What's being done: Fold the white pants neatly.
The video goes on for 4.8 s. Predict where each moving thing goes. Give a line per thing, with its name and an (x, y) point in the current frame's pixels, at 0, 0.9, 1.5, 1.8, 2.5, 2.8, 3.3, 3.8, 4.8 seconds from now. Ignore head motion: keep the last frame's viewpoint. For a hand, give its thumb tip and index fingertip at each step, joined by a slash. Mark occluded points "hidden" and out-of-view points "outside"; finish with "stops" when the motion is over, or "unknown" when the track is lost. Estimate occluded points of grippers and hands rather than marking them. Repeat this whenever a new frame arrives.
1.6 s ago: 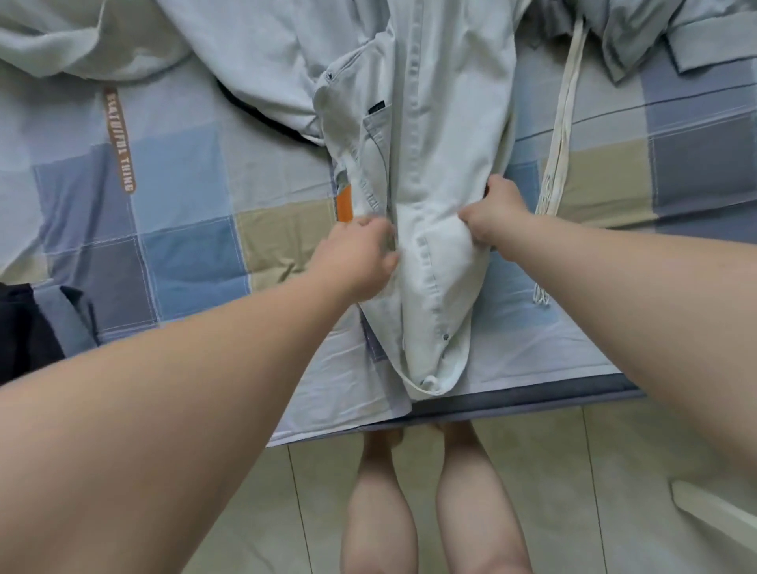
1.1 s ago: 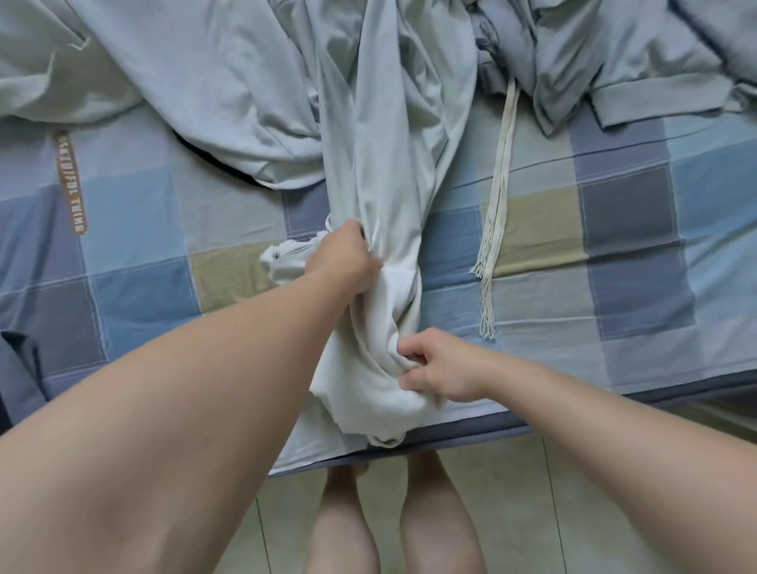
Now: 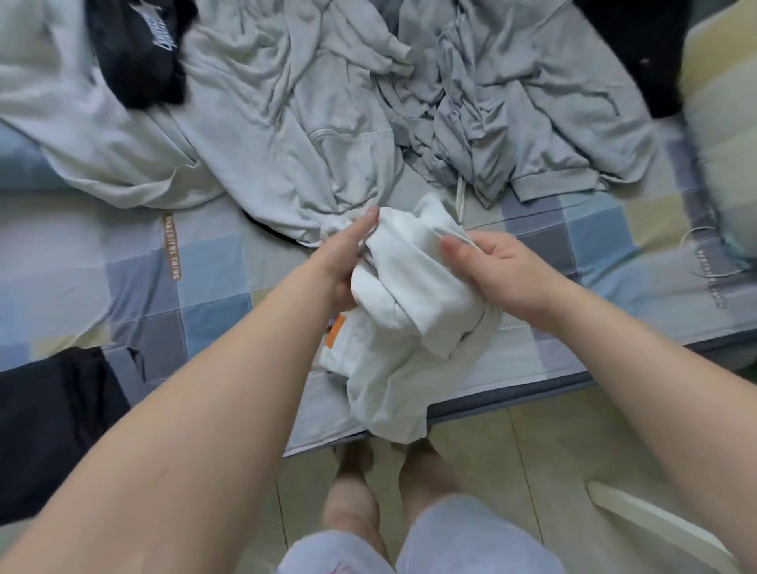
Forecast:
white pants: (402, 314) hidden outside outside outside outside outside outside outside

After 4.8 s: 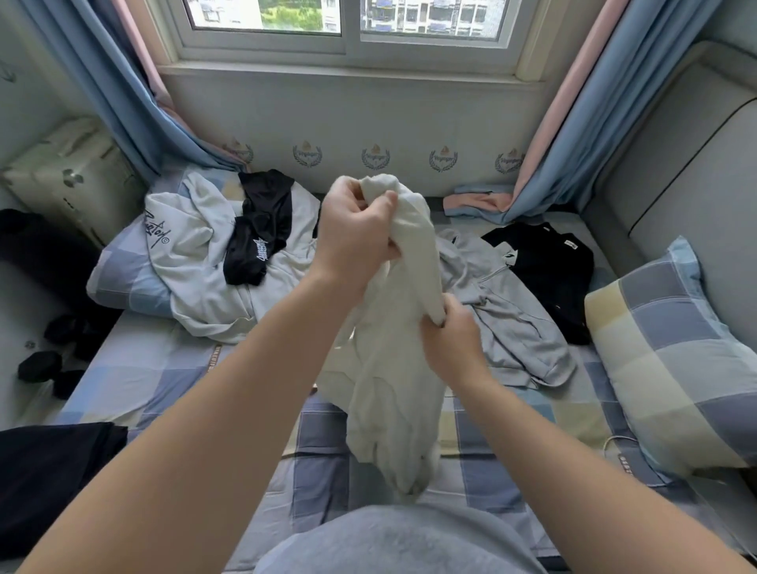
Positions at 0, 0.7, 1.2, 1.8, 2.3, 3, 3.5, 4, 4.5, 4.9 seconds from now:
white pants: (393, 349) (467, 387) (409, 365) (455, 374) (378, 384) (455, 386) (395, 389) (386, 371) (423, 362) (388, 392)
left hand: (387, 196)/(381, 201) (431, 273)/(431, 287) (395, 259)/(375, 221) (399, 256)/(392, 270) (401, 225)/(399, 239) (460, 342)/(440, 346) (414, 291)/(406, 304) (345, 260)/(343, 262) (402, 305)/(395, 325) (394, 296)/(402, 309)
right hand: (423, 318)/(425, 316) (479, 254)/(487, 266) (474, 317)/(454, 320) (500, 261)/(501, 273) (426, 350)/(431, 364) (497, 251)/(467, 260) (450, 312)/(462, 301) (444, 322)/(460, 345) (484, 257)/(468, 254) (434, 344)/(429, 343)

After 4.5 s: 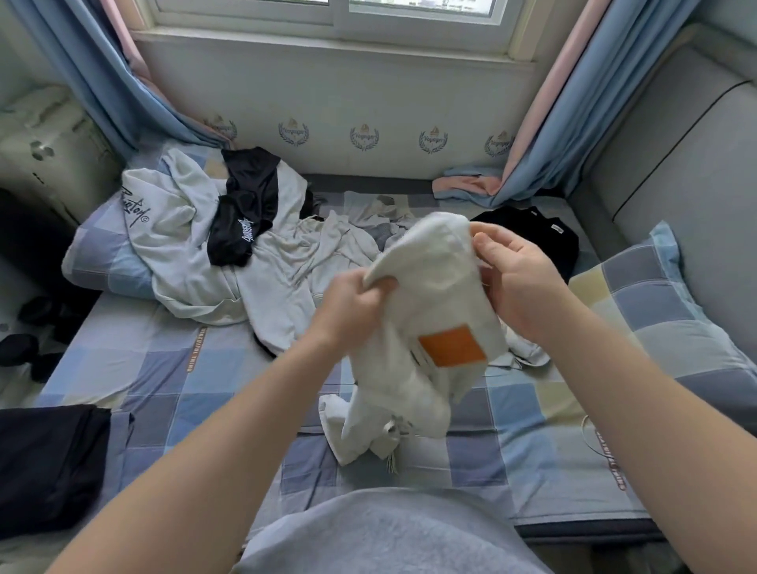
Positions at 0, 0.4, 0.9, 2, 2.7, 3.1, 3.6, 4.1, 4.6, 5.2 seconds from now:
white pants: (412, 337) (377, 367) (384, 393) (374, 381) (351, 383) (351, 392) (351, 399) (357, 401) (343, 379) (339, 131)
left hand: (392, 281)/(384, 301) (383, 271)/(391, 285) (431, 336)/(395, 300) (299, 287)/(303, 293) (223, 335)/(230, 337) (214, 357)/(229, 355) (232, 356)/(237, 358) (214, 368)/(217, 362) (231, 303)/(243, 296) outside
right hand: (474, 232)/(459, 229) (423, 320)/(418, 320) (427, 286)/(429, 280) (423, 288)/(408, 286) (510, 305)/(492, 300) (514, 323)/(491, 320) (498, 346)/(504, 348) (529, 346)/(518, 338) (505, 310)/(495, 307) outside

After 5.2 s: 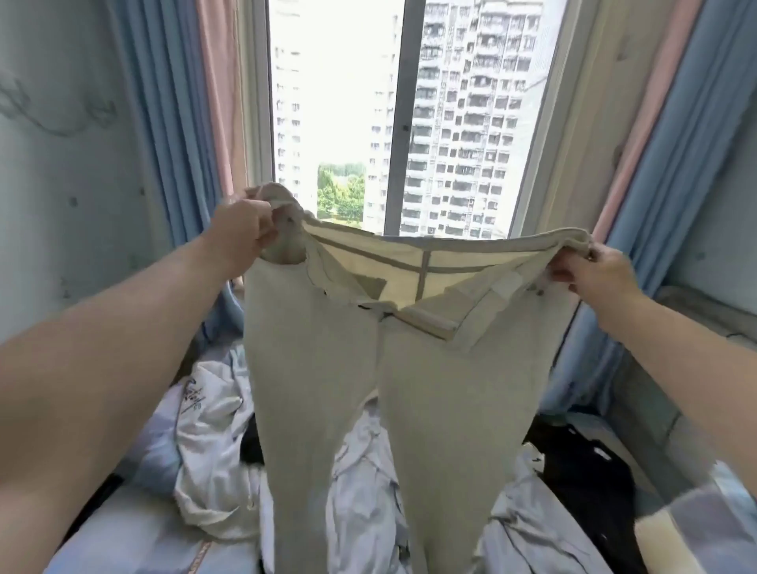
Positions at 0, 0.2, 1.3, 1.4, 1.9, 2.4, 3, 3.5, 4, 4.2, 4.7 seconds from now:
white pants: (396, 379) (390, 325) (349, 261) (330, 255) (268, 255) (172, 239) hidden hidden (319, 468) (319, 473) outside
left hand: (267, 225)/(277, 201) (248, 118)/(239, 116) (288, 112)/(320, 108) (307, 102)/(337, 105) (258, 95)/(262, 88) (143, 16)/(159, 19) unknown
right hand: (557, 253)/(554, 251) (585, 146)/(579, 148) (368, 43)/(382, 63) (331, 32)/(342, 43) (324, 25)/(358, 37) (223, 127)/(258, 133) unknown

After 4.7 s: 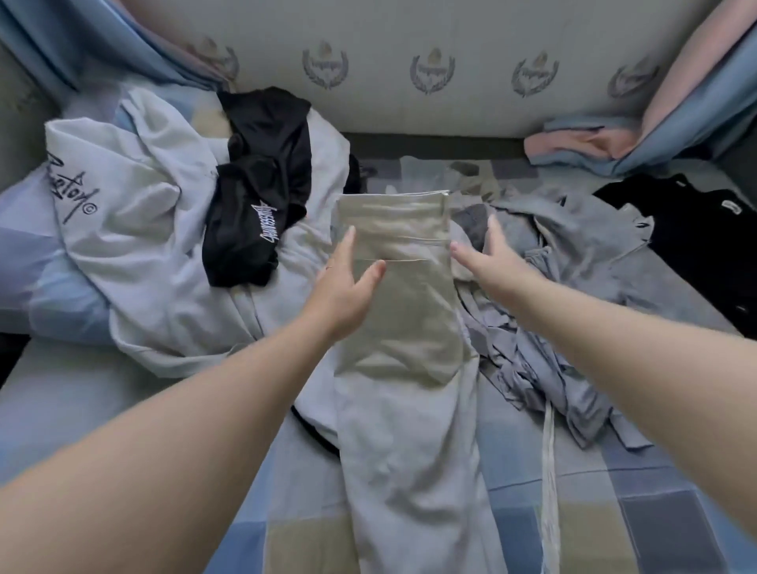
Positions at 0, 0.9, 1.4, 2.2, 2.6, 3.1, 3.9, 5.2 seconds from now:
white pants: (408, 396) (408, 396) outside outside outside outside hidden outside
left hand: (380, 261)/(351, 227) outside outside outside outside outside unknown
right hand: (447, 243)/(488, 214) outside outside outside outside outside unknown

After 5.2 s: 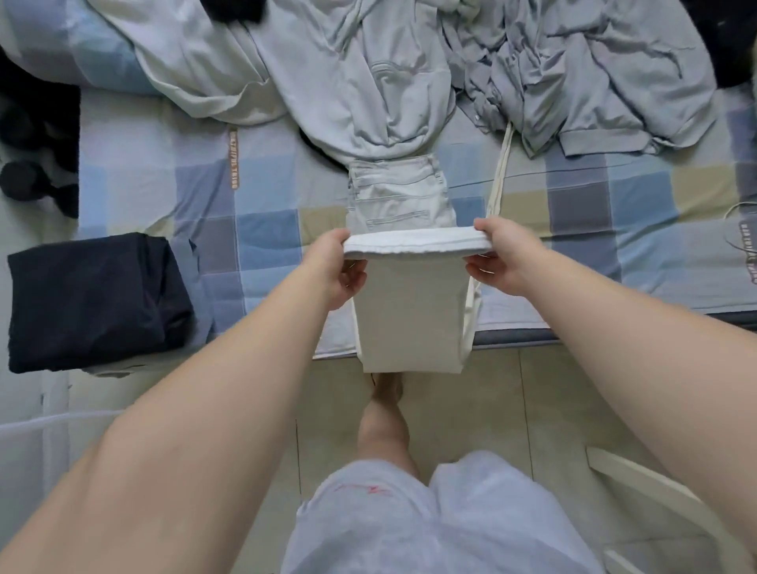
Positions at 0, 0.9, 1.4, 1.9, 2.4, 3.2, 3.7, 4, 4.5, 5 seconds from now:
white pants: (410, 278) (406, 249) (410, 277) (410, 302) (421, 332) (417, 311) (411, 291) (410, 293) (412, 294) (414, 310)
left hand: (353, 234)/(360, 243) (377, 252)/(377, 260) (385, 345)/(363, 339) (377, 353)/(366, 354) (384, 418)/(379, 419) (362, 298)/(369, 299) (396, 288)/(391, 267) (395, 292)/(387, 267) (380, 286)/(357, 282) (359, 291)/(355, 295)
right hand: (471, 229)/(469, 235) (451, 242)/(457, 246) (452, 342)/(466, 334) (446, 346)/(467, 346) (468, 406)/(473, 404) (469, 276)/(466, 279) (422, 276)/(425, 254) (416, 286)/(421, 261) (439, 291)/(456, 282) (442, 298)/(448, 295)

